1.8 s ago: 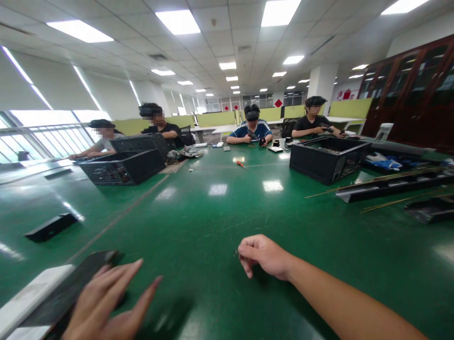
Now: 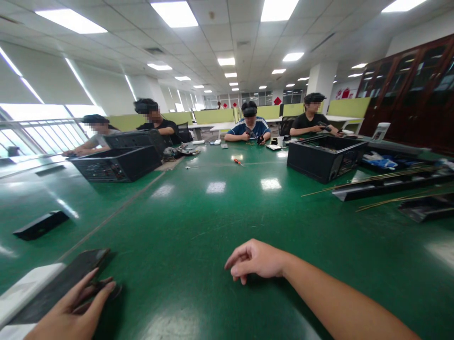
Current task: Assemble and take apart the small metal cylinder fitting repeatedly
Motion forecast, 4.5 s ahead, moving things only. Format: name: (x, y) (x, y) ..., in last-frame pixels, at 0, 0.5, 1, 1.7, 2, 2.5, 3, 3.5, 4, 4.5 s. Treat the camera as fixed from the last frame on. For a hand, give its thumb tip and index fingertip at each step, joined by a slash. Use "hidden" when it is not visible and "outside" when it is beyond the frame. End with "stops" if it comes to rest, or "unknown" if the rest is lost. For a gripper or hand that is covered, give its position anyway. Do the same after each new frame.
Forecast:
metal cylinder fitting with shaft: (118, 276) (126, 263) (235, 226) (235, 230) (236, 231) (237, 233) (237, 232) (236, 231) stops
right hand: (231, 277)/(225, 273) (231, 276)/(225, 270) (250, 234)/(252, 218) (246, 239)/(244, 231) (247, 235)/(245, 233) (246, 235)/(245, 235) (246, 234)/(243, 234) (247, 234)/(244, 234) (248, 234)/(245, 232) (247, 232)/(245, 229)

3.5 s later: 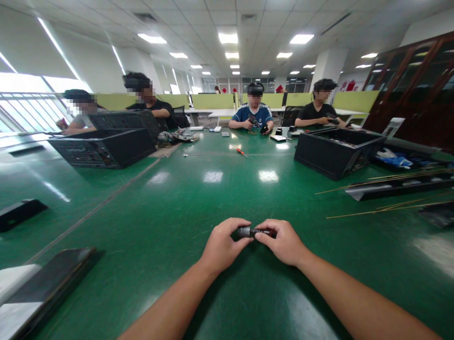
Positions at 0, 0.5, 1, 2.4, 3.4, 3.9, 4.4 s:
metal cylinder fitting with shaft: (245, 231) (244, 231) (243, 229) (236, 224) hidden outside outside
small dark metal spring: (258, 231) (258, 232) (259, 229) (272, 220) (259, 237) (259, 235) (251, 279)
left hand: (250, 238)/(250, 226) (249, 237)/(249, 226) (249, 236)/(247, 224) (246, 232)/(240, 220) unknown
right hand: (257, 235)/(253, 234) (259, 236)/(255, 233) (257, 233)/(254, 229) (273, 210)/(276, 233) (260, 227)/(266, 251) (262, 227)/(264, 249) (257, 282)/(246, 280)

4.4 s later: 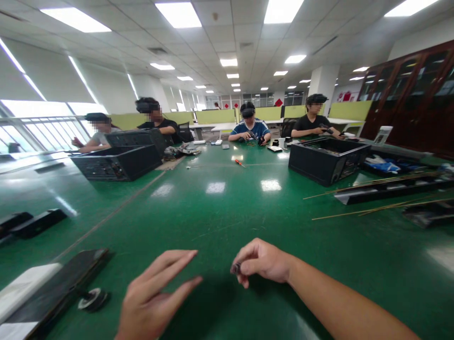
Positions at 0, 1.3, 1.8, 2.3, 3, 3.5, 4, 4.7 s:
metal cylinder fitting with shaft: (94, 299) (94, 299) (126, 272) (144, 257) (237, 229) (241, 233) (239, 231) (236, 227)
small dark metal spring: (236, 269) hidden hidden hidden hidden (252, 233) (251, 232) (254, 226)
right hand: (239, 270)/(233, 272) (238, 281)/(227, 272) (238, 283)/(226, 268) (237, 278)/(225, 256) (252, 239)/(249, 223) (249, 238)/(248, 233) (250, 236)/(250, 231) (251, 230)/(251, 227)

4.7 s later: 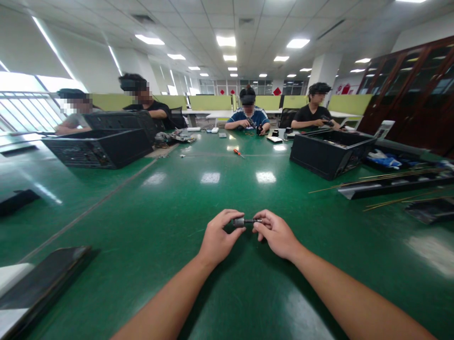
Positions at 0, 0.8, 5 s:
right hand: (255, 225)/(254, 222) (258, 215)/(258, 223) (243, 264)/(233, 258)

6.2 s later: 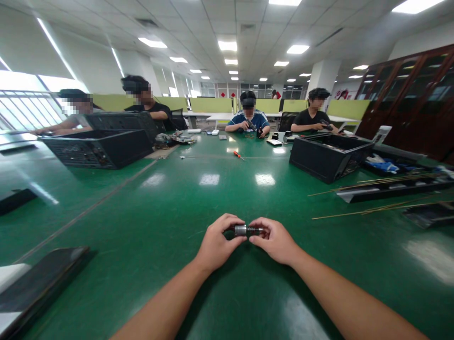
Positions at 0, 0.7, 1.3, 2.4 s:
metal cylinder fitting with shaft: (240, 230) (239, 227) (235, 225) (223, 217)
left hand: (244, 236)/(245, 226) (244, 234)/(243, 224) (239, 232)/(240, 221) (228, 221)/(227, 210)
right hand: (251, 239)/(249, 229) (252, 232)/(250, 228) (253, 230)/(251, 228) (254, 228)/(253, 230)

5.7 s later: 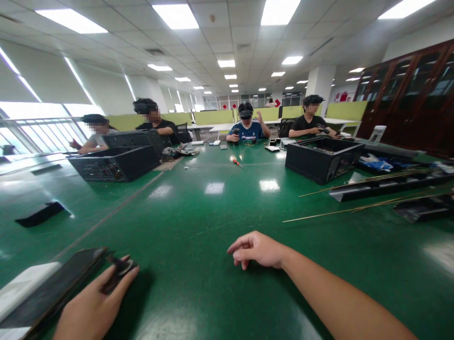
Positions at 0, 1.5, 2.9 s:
right hand: (232, 259)/(228, 255) (243, 235)/(241, 231) (246, 228)/(244, 229)

